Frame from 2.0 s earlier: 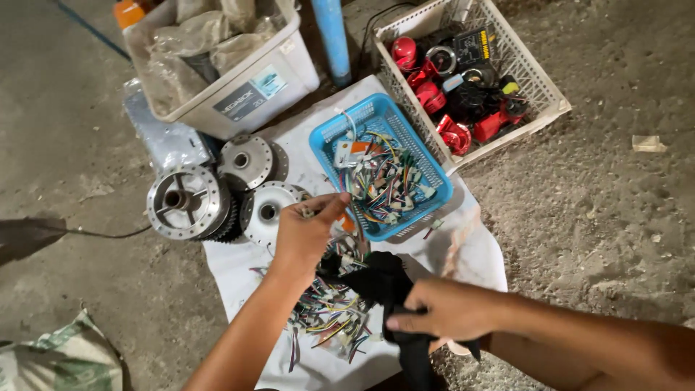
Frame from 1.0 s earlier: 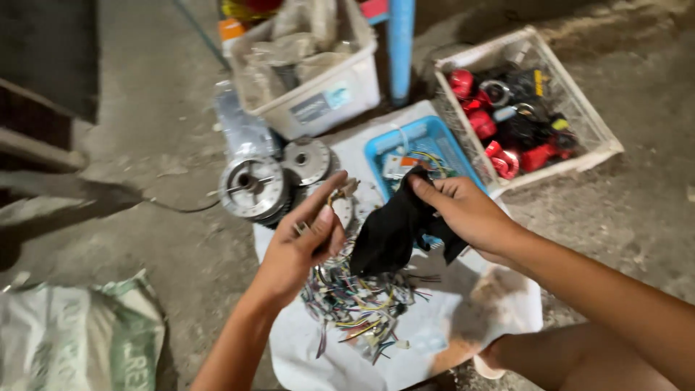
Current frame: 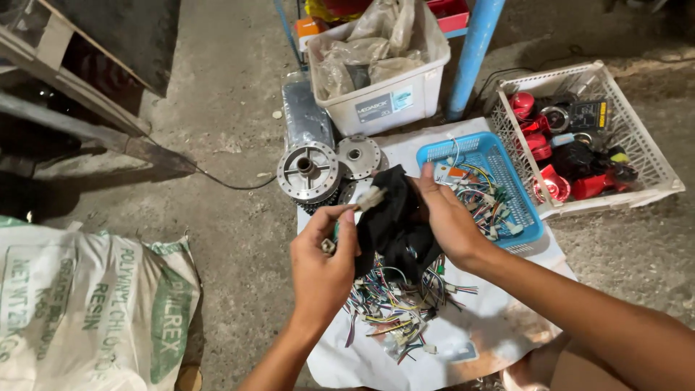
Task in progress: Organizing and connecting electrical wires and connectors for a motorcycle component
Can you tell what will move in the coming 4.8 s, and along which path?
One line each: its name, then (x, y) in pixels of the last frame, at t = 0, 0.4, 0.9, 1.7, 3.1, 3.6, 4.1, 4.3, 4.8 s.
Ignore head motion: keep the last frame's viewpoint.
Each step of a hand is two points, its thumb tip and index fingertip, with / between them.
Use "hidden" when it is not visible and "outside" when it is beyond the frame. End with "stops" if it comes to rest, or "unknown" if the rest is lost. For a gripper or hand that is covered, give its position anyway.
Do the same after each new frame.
black cloth: (395, 225) (400, 236) (405, 232) (400, 237) (407, 234) (408, 239) (403, 243) stops
white connector with green wires: (364, 203) (370, 214) (373, 211) (382, 202) (385, 198) (387, 201) (385, 200) (384, 200) (373, 222)
left hand: (352, 217)/(362, 211) (376, 222)/(381, 218) (372, 221)/(376, 219) (378, 224)/(382, 227) (378, 229)/(378, 218) (380, 233)/(381, 224) (375, 237)/(376, 221) (377, 237)/(378, 220) (379, 237)/(382, 220)
right hand: (417, 168)/(384, 189) (389, 213)/(382, 209) (395, 216)/(380, 207) (396, 214)/(384, 207) (400, 198)/(373, 202) (400, 198)/(390, 225) (414, 204)/(395, 212) (402, 214)/(376, 214) (404, 215)/(389, 214)

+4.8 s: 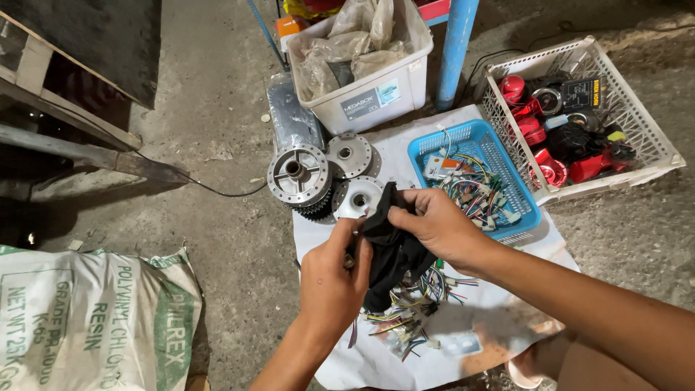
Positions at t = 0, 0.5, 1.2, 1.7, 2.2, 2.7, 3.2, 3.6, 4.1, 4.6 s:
black cloth: (391, 250) (396, 251) (394, 235) (394, 242) (398, 238) (398, 234) (408, 213) (402, 215) (397, 238) (410, 220)
white connector with green wires: (356, 230) (357, 241) (344, 256) (372, 205) (378, 201) (373, 206) (369, 203) (365, 201) (388, 178) (408, 172)
left hand: (363, 245)/(365, 228) (370, 250)/(366, 239) (367, 235)/(370, 234) (363, 232)/(367, 230) (369, 234)/(373, 231) (365, 230)/(368, 230) (362, 228)/(366, 226) (359, 226)/(364, 231) (372, 228)/(372, 245) (310, 196)/(320, 220)
right hand: (391, 219)/(376, 219) (392, 216)/(380, 224) (384, 206)/(387, 220) (393, 219)/(371, 202) (398, 211)/(387, 216) (394, 214)/(382, 209) (405, 178)/(389, 172) (406, 170)/(397, 178) (389, 191)/(378, 200) (421, 162)/(413, 178)

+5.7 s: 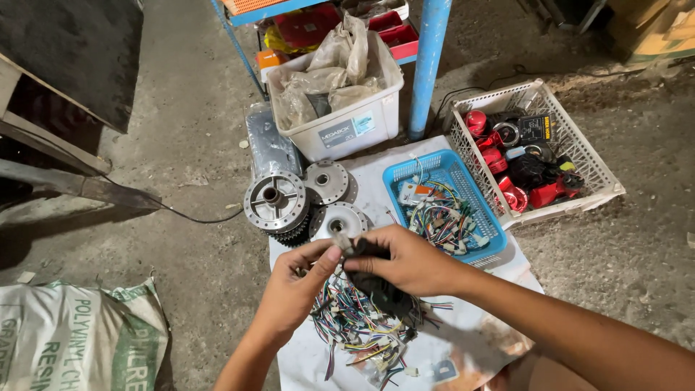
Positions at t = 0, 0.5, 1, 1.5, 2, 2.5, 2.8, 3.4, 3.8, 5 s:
black cloth: (375, 280) (364, 270) (365, 277) (360, 293) (378, 239) (350, 290) (354, 275) (357, 295) (359, 283) (363, 283)
white connector with green wires: (341, 243) (321, 247) (322, 247) (300, 240) (285, 239) (306, 241) (316, 246) (330, 247) (329, 251) (326, 246)
left hand: (336, 255)/(347, 249) (329, 251)/(331, 247) (337, 255)/(330, 252) (282, 216)/(295, 231) (264, 217)/(281, 235) (315, 240)/(316, 250) (331, 248)/(323, 259) (335, 260)/(338, 250) (334, 264)/(337, 256) (332, 258)/(336, 250)
right hand: (352, 269)/(354, 275) (345, 266)/(348, 221) (344, 276)/(348, 276) (342, 280)/(344, 291) (379, 201)/(375, 217) (353, 270)/(336, 273) (355, 277)/(347, 271) (359, 277)/(362, 282) (363, 280)/(364, 272) (352, 273)/(352, 277)

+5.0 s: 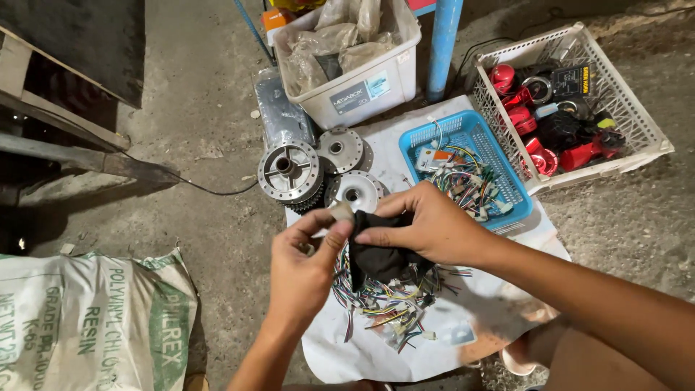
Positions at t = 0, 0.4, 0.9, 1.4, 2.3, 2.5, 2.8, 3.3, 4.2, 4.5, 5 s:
black cloth: (380, 252) (390, 266) (395, 285) (416, 219) (395, 283) (399, 300) (404, 284) (417, 268) (406, 218) (399, 235) (399, 238)
white connector with green wires: (340, 214) (281, 204) (282, 186) (171, 184) (262, 184) (182, 182) (159, 182) (168, 184) (328, 211) (372, 220) (376, 234)
left hand: (347, 226)/(351, 219) (284, 200)/(289, 201) (282, 191)/(281, 186) (175, 179)/(182, 191) (269, 187)/(273, 181) (188, 180)/(195, 190) (158, 177)/(165, 196) (169, 180)/(177, 195) (335, 217)/(337, 203) (366, 225)/(372, 213) (360, 246)/(373, 227)
right hand: (367, 242)/(368, 246) (376, 244)/(376, 246) (381, 284)/(388, 284) (408, 203)/(402, 199) (372, 277)/(401, 279) (380, 296)/(385, 297) (390, 286)/(392, 284) (393, 252)/(408, 264) (403, 208)/(400, 207) (392, 226)/(388, 227) (403, 249)/(393, 235)

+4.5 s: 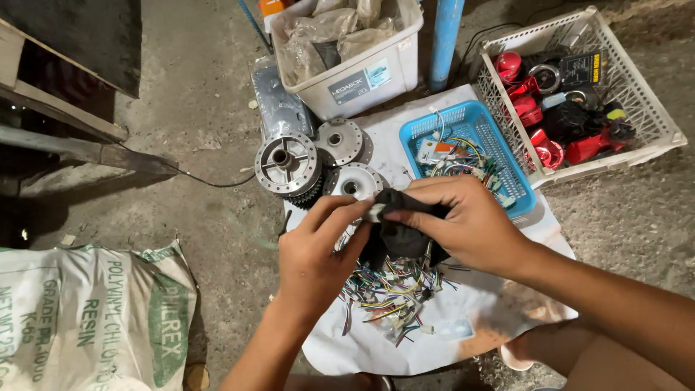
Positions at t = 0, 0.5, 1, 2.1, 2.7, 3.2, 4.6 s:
black cloth: (400, 228) (399, 231) (400, 244) (398, 224) (396, 230) (398, 228) (415, 213)
white connector with green wires: (371, 213) (376, 227) (372, 228) (365, 228) (368, 211) hidden (388, 195)
left hand: (366, 217)/(371, 205) (360, 238)/(373, 219) (350, 237)/(369, 219) (345, 239)/(364, 219) (355, 226)/(360, 209) (368, 231)/(370, 209) (389, 241)/(394, 228)
right hand: (392, 219)/(388, 219) (403, 243)/(394, 228) (406, 248)/(382, 227) (400, 237)/(402, 239) (403, 207)/(400, 215) (396, 215)/(402, 231) (404, 205)/(405, 211)

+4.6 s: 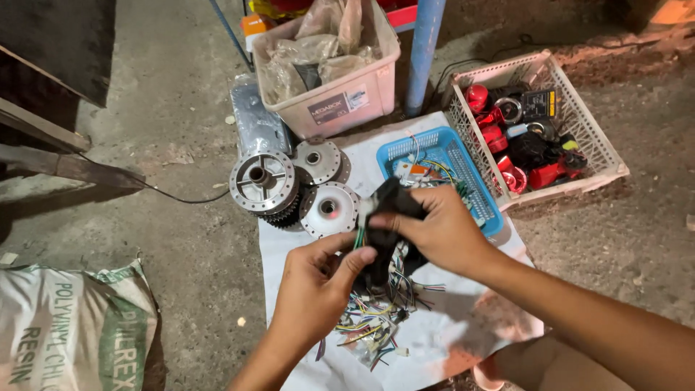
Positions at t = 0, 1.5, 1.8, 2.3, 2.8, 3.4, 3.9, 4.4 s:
black cloth: (391, 230) (439, 290) (449, 254) (375, 274) (330, 291) (337, 290) (335, 301) (331, 313)
white connector with dark and yellow wires: hidden (412, 194) (419, 199) (344, 230) (289, 249) (301, 253) (297, 260) (245, 235)
left hand: (366, 257)/(371, 244) (433, 184)/(418, 191) (415, 201)/(425, 169) (337, 228)/(334, 191) (300, 265)/(296, 246) (304, 274)/(305, 247) (298, 278)/(303, 255) (242, 247)/(243, 223)
right hand: (381, 222)/(382, 228) (448, 305)/(439, 286) (455, 242)/(452, 231) (354, 258)/(364, 259) (314, 285)/(311, 277) (319, 275)/(322, 282) (324, 289)/(334, 298) (318, 308)/(326, 315)

